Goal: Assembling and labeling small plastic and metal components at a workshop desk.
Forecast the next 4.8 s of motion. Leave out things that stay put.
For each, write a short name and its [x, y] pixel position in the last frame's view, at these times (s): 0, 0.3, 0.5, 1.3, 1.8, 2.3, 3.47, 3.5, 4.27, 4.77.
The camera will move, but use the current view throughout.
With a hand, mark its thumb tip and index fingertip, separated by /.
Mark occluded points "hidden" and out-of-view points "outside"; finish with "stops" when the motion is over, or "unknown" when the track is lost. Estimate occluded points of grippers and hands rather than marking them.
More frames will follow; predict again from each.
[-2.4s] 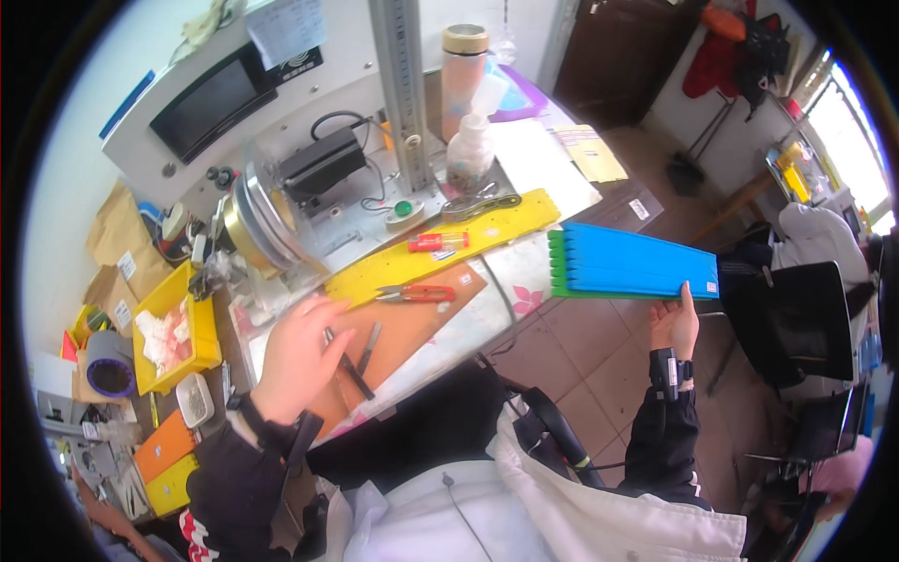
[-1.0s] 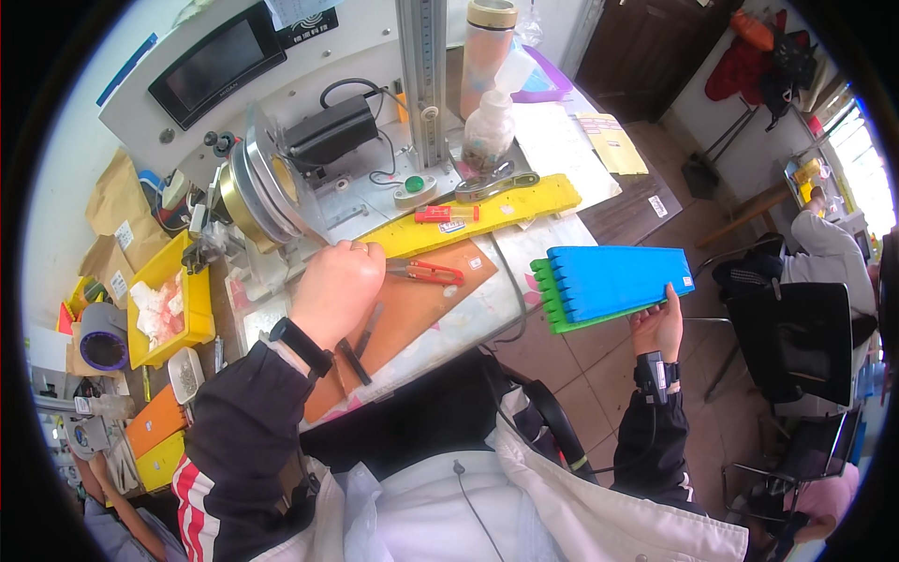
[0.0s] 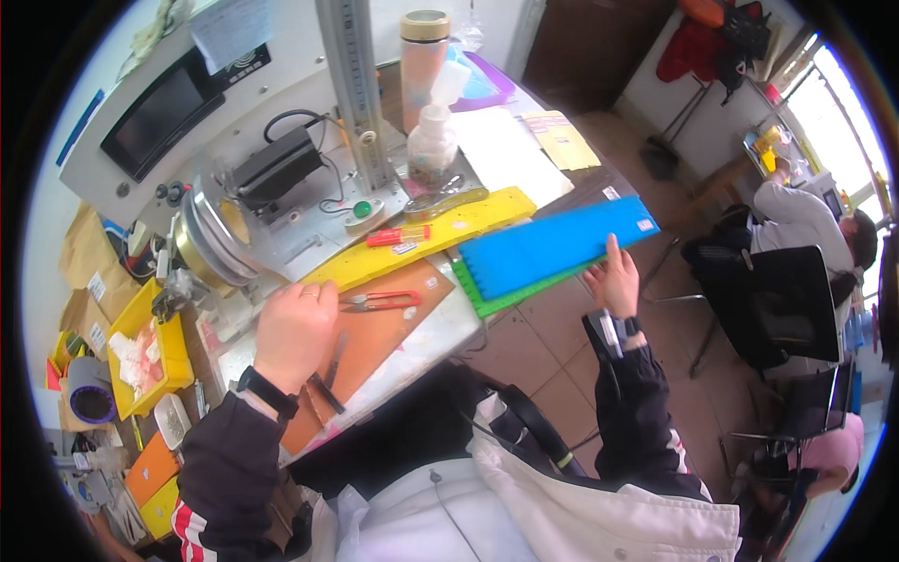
blue notched foam board: [559, 246] [564, 233] [580, 215] stops
long yellow foam board: [421, 240] [424, 240] [424, 237] [397, 245] [394, 259] [413, 249] [463, 267] [469, 267] [554, 14] outside
small red-bordered white label: [645, 225] [642, 204] stops
left hand: [323, 309]/[325, 298] [320, 304]/[322, 290] [318, 305]/[320, 287] [322, 304]/[322, 295] [311, 307]/[311, 305] [305, 311]/[306, 308] [308, 311]/[319, 281] [313, 310]/[325, 278] [190, 357]/[183, 325] [174, 389]/[161, 373]
right hand: [614, 236]/[604, 242] [610, 223]/[621, 229] [582, 223]/[607, 203] [473, 233]/[477, 232] [480, 250]/[481, 249] [477, 251]/[469, 241] [595, 265]/[591, 244] [605, 268]/[601, 246] [636, 83]/[634, 67] [474, 15]/[469, 7]

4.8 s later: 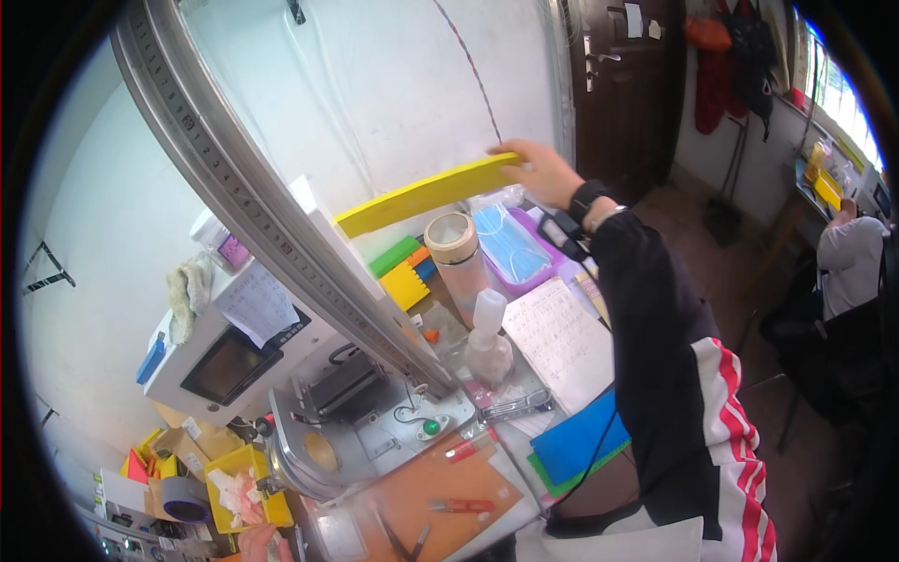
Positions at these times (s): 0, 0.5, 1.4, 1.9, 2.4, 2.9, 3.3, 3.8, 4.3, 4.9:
blue notched foam board: [579, 437] [579, 437] [579, 437] [618, 381] [646, 376] outside outside outside outside outside
long yellow foam board: [428, 192] [407, 281] [407, 281] [407, 281] [407, 281] hidden hidden hidden hidden hidden
small red-bordered white label: [698, 361] [698, 361] [698, 361] [692, 335] [730, 364] outside outside outside outside [400, 549]
left hand: [280, 542]/[268, 530] [267, 542]/[256, 526] [275, 537]/[273, 521] [286, 534]/[286, 525] [299, 536]/[291, 521] outside/[345, 536] outside/[368, 532] outside/[319, 512] [370, 546]/[347, 550] [404, 526]/[392, 524]
right hand: [502, 174]/[495, 162] [663, 263]/[682, 224] [568, 461]/[580, 415] [665, 337]/[701, 331] [691, 389]/[771, 317] [467, 553]/[383, 515] outside outside/[444, 543] outside/[456, 546] [472, 557]/[470, 534]

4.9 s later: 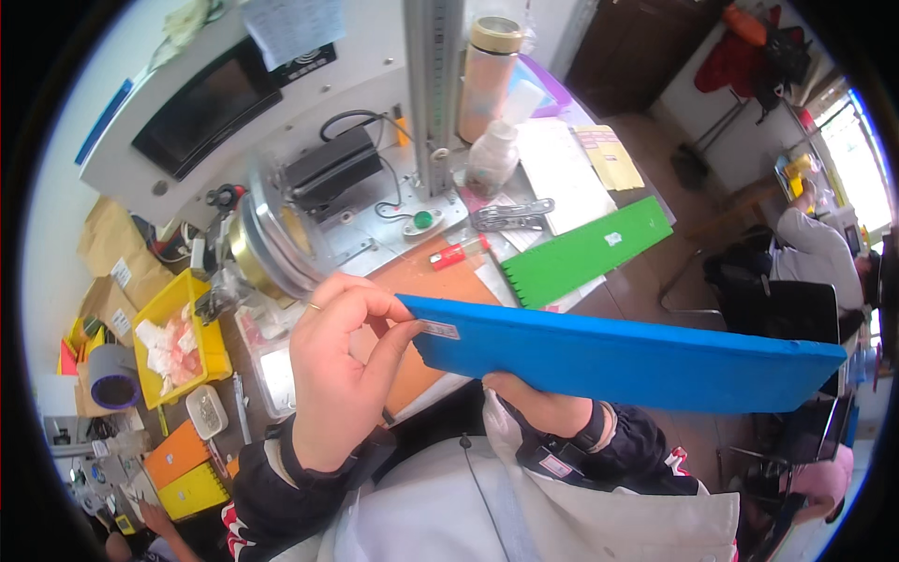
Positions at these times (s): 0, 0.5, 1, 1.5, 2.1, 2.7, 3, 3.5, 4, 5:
blue notched foam board: [618, 358] [671, 260] [595, 239] [584, 241] stops
left hand: [408, 324]/[397, 317] [309, 354]/[302, 334] [196, 399]/[193, 393] [171, 366]/[171, 354] [168, 367]/[168, 374] [164, 364]/[156, 345] [167, 364]/[160, 349] [178, 365]/[171, 349] [191, 365]/[180, 345] [188, 386]/[182, 372]
right hand: [481, 376]/[482, 341] [646, 262]/[634, 263] [576, 253]/[580, 288] [604, 248]/[594, 285] [416, 252]/[419, 250] outside unknown

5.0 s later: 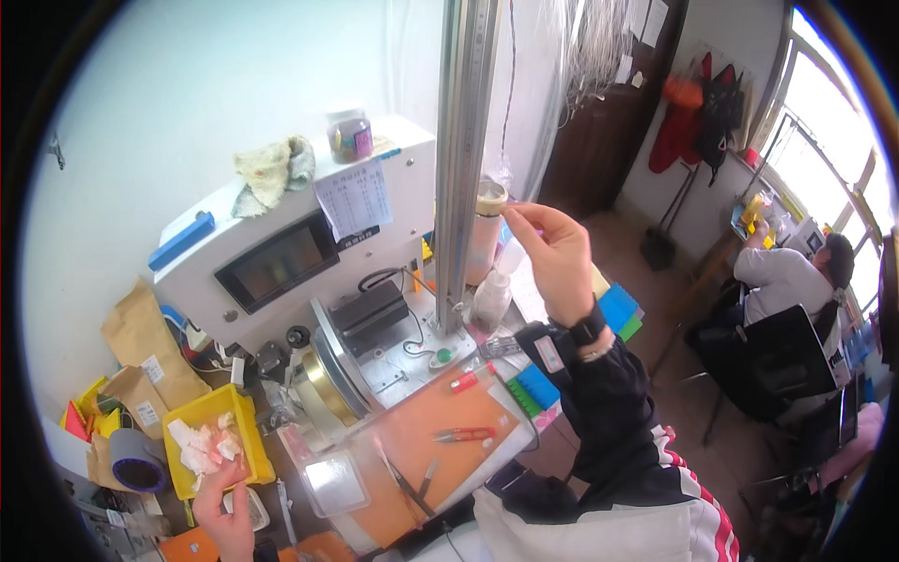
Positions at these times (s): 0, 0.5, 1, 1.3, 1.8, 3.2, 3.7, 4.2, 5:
thin clear thread: [506, 208] [498, 273] [503, 349] [502, 351] hidden [334, 383] [325, 385] [291, 405] [293, 412]
left hand: [236, 487]/[231, 474] [322, 476]/[330, 462] [495, 460]/[488, 419] [491, 457]/[494, 441] [413, 454]/[416, 448] [324, 400]/[314, 391] [313, 398]/[308, 392] [261, 424]/[257, 423] [267, 431]/[267, 429]
right hand: [509, 220]/[506, 214] [508, 269]/[487, 273] [507, 266]/[479, 264] [506, 271]/[478, 267] [696, 297]/[716, 259] [367, 373]/[353, 373] [366, 374]/[352, 372] [392, 355]/[389, 349] [391, 366]/[383, 359]

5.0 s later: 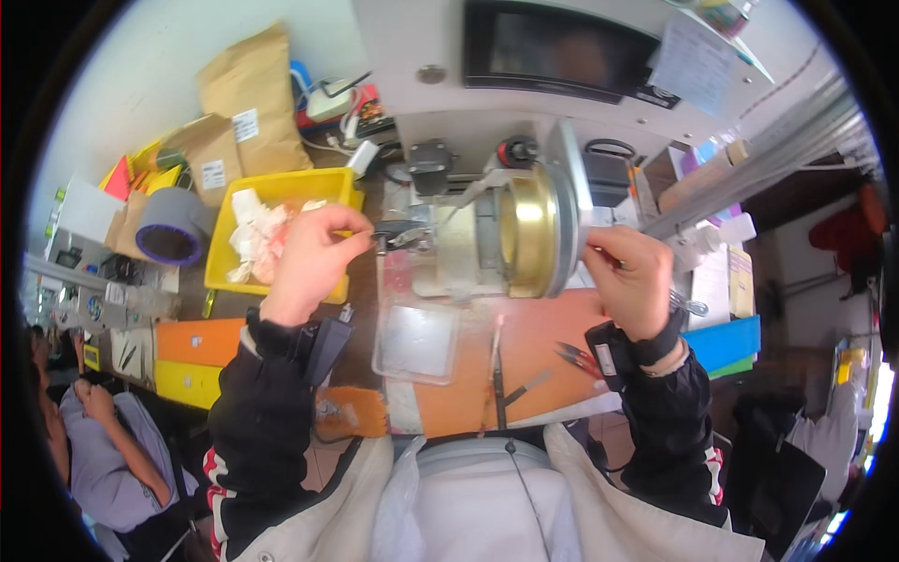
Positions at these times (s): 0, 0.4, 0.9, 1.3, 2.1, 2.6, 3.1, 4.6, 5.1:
thin clear thread: [421, 236] [598, 254] [668, 240] [666, 239] hidden hidden hidden [428, 364] [363, 280]
left hand: [365, 243]/[365, 240] [374, 260]/[385, 213] [380, 267]/[388, 220] [379, 262]/[387, 219] [409, 260]/[414, 201] [390, 363]/[393, 355] [390, 359]/[389, 354] [406, 382]/[416, 371] [346, 283]/[332, 272]
right hand: [581, 250]/[579, 237] [619, 272]/[616, 258] [679, 248]/[683, 241] [676, 247]/[678, 244] [662, 300]/[688, 265] [501, 394]/[486, 370] [474, 390]/[459, 367] [438, 357]/[438, 356] [443, 250]/[436, 237]

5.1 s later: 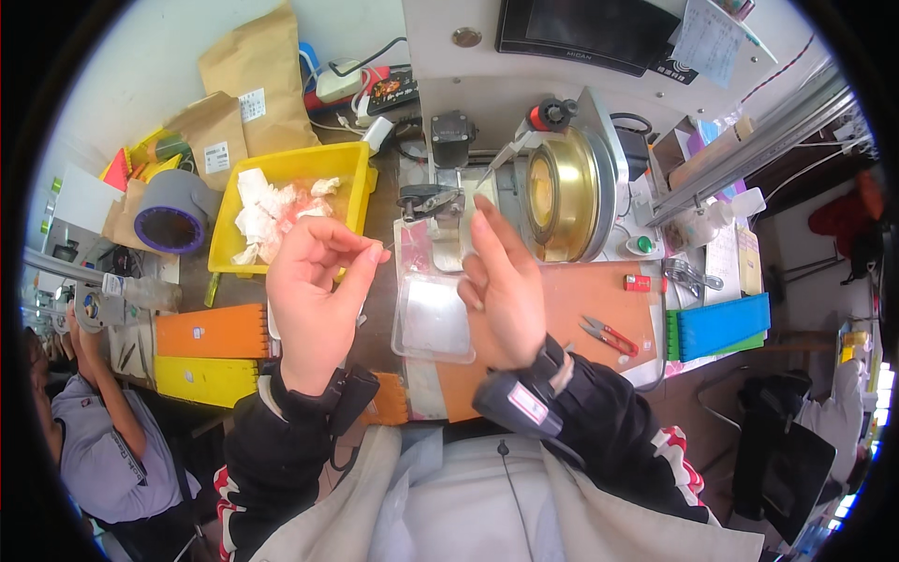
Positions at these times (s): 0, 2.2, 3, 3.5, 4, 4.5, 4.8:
thin clear thread: [393, 250] [462, 196] hidden hidden hidden hidden hidden
left hand: [374, 253]/[360, 241] [423, 263]/[377, 204] [394, 241]/[392, 223] [409, 215]/[434, 191] [418, 215]/[433, 191] [434, 214]/[443, 185] [439, 212]/[447, 183]
right hand: [475, 220]/[464, 210] [474, 193]/[476, 202] [498, 249]/[487, 223] [685, 289]/[695, 267] [703, 223]/[715, 208] [708, 226]/[710, 229] [708, 226]/[711, 230]

